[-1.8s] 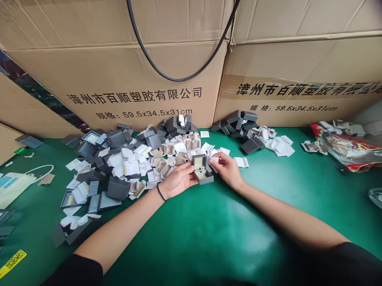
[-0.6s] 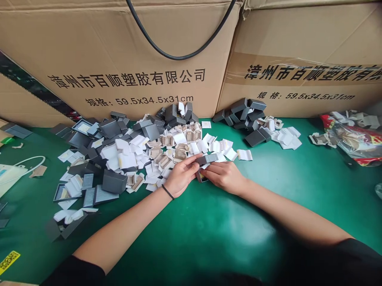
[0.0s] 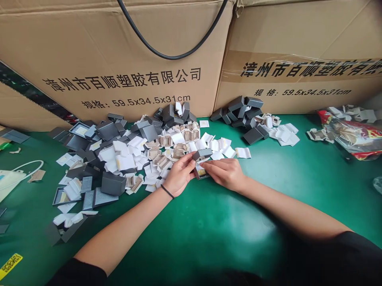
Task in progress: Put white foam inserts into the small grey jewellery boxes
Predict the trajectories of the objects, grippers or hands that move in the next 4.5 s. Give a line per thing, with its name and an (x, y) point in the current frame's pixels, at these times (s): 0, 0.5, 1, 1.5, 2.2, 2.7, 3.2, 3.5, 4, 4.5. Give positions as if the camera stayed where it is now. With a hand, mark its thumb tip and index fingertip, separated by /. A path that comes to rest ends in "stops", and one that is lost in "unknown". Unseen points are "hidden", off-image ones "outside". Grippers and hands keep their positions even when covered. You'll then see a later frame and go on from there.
left hand: (196, 161)/(197, 152) (196, 160)/(198, 153) (203, 172)/(200, 157) (200, 174)/(199, 159) (198, 171)/(201, 156) (196, 165)/(199, 154) (201, 171)/(199, 155) (201, 168)/(199, 157) stops

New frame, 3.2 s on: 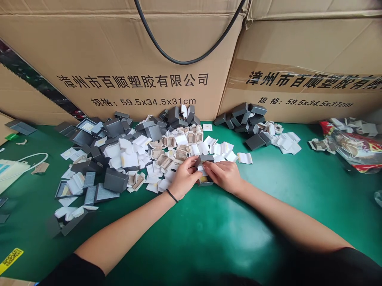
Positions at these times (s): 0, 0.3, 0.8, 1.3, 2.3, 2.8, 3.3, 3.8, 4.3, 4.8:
left hand: (203, 173)/(202, 157) (203, 170)/(202, 159) (203, 169)/(201, 157) (202, 170)/(199, 156) (201, 166)/(195, 152) (199, 173)/(197, 158) (198, 170)/(194, 156) stops
right hand: (208, 167)/(206, 167) (209, 166)/(205, 163) (209, 168)/(205, 166) (208, 168)/(203, 164) (204, 178)/(207, 174) (254, 193)/(244, 186) unknown

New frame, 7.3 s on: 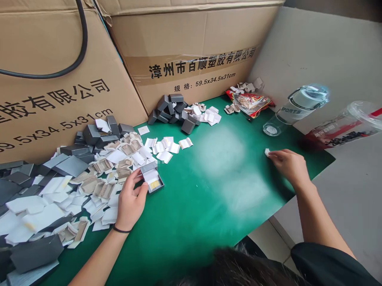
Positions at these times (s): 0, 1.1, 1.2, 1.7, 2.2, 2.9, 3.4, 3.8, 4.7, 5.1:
small grey jewellery box: (152, 178) (152, 177) (152, 178) (154, 180) (149, 179) (137, 180) (128, 170) (131, 172) (135, 172) (137, 172)
folded white insert: (151, 176) (150, 176) (150, 177) (153, 178) (147, 179) (135, 181) (126, 172) (130, 174) (134, 174) (135, 175)
flat square white foam pad: (143, 130) (143, 130) (143, 130) (143, 130) (143, 130) (142, 135) (134, 146) (139, 145) (136, 161) (133, 167)
crumpled white tissue: (270, 154) (289, 153) (281, 149) (276, 148) stops
left hand: (147, 182)/(140, 168) (147, 183)/(140, 168) (146, 183)/(140, 168) (148, 185)/(143, 169) (136, 180)/(138, 166) (121, 176)/(136, 169) (113, 172)/(125, 162) (119, 173)/(131, 163) (124, 172)/(134, 166) (126, 173)/(133, 166)
right hand: (269, 156)/(268, 156) (288, 156)/(285, 154) (284, 153)/(280, 149) (161, 180)/(158, 168) (145, 169)/(151, 168) (145, 136)/(143, 135) (133, 151)/(128, 134) (138, 150)/(134, 138) (140, 161)/(137, 161) (138, 164)/(138, 169)

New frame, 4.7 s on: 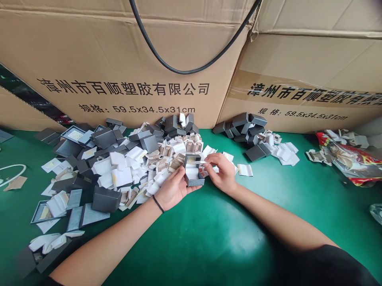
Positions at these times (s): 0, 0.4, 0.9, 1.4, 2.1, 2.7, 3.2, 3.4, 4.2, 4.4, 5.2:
small grey jewellery box: (193, 171) (195, 172) (193, 172) (192, 175) (185, 180) (186, 179) (189, 185) (186, 185) (188, 186) (190, 189) (190, 189)
flat square white foam pad: (201, 162) (197, 166) (192, 164) (189, 169) (184, 172) (183, 169) (188, 174) (185, 174) (189, 176) (192, 180) (192, 179)
ridged white foam insert: hidden hidden hidden hidden (217, 177) (216, 174) (216, 174) (214, 171) (205, 171) (206, 174) (204, 175)
left hand: (185, 166)/(194, 164) (188, 168)/(194, 164) (185, 166)/(195, 165) (183, 166)/(193, 165) (188, 172)/(194, 170) (185, 167)/(193, 166) (190, 171)/(200, 168) (187, 170)/(195, 164) (190, 174)/(197, 166) (194, 177)/(200, 169) (194, 177)/(201, 170)
right hand: (207, 165)/(205, 164) (204, 167)/(201, 172) (200, 170)/(193, 162) (199, 174)/(189, 166) (200, 148)/(199, 143) (220, 171)/(216, 172) (221, 176)/(219, 178) (217, 177)/(217, 179) (210, 180)/(209, 168) (209, 183)/(208, 168) (206, 184)/(203, 166)

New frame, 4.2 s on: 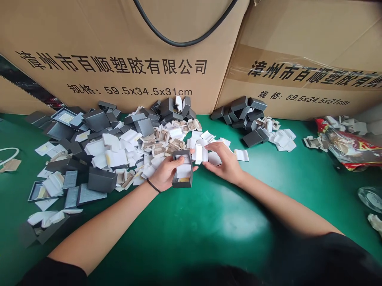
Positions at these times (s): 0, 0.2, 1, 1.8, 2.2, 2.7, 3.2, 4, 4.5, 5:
small grey jewellery box: (183, 169) (185, 171) (185, 172) (184, 173) (184, 171) (184, 169) (196, 163) stops
ridged white foam insert: (200, 154) (201, 157) (199, 158) (201, 158) (206, 150) (204, 153) (207, 149) (201, 161) stops
left hand: (185, 156)/(193, 151) (189, 159)/(195, 153) (189, 160)/(196, 154) (189, 162)/(196, 157) (186, 167)/(190, 156) (180, 161)/(187, 149) (190, 169)/(190, 146) (192, 169)/(185, 142) stops
right hand: (205, 163)/(204, 151) (204, 166)/(203, 151) (200, 167)/(198, 149) (202, 166)/(199, 150) (207, 159)/(205, 147) (206, 162)/(203, 149) (208, 157)/(206, 144) (201, 170)/(197, 154) (201, 168)/(201, 155) (201, 171)/(199, 167)

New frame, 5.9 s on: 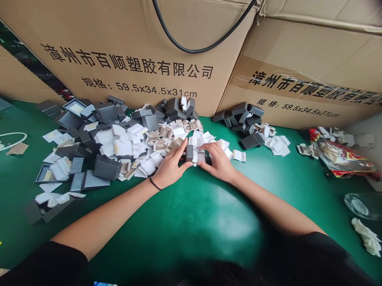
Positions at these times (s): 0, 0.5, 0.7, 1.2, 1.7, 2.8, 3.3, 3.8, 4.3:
small grey jewellery box: (196, 156) (196, 157) (195, 157) (196, 156) (195, 156) (195, 156) (195, 156) (201, 160) (200, 164)
ridged white foam insert: (202, 156) (202, 160) (201, 160) (201, 159) hidden hidden (200, 158) (206, 166) (206, 173)
left hand: (191, 162)/(188, 138) (192, 164)/(191, 140) (191, 163)/(191, 141) (193, 162)/(197, 143) (193, 163)/(197, 142) (192, 162)/(197, 143) (192, 162)/(196, 142) (191, 164)/(199, 146) (191, 168)/(194, 144)
right hand: (200, 163)/(198, 150) (197, 167)/(194, 156) (199, 165)/(194, 158) (200, 165)/(196, 163) (201, 165)/(198, 166) (199, 162)/(199, 165) (201, 166)/(197, 166) (214, 152)/(205, 152) (203, 160)/(199, 161)

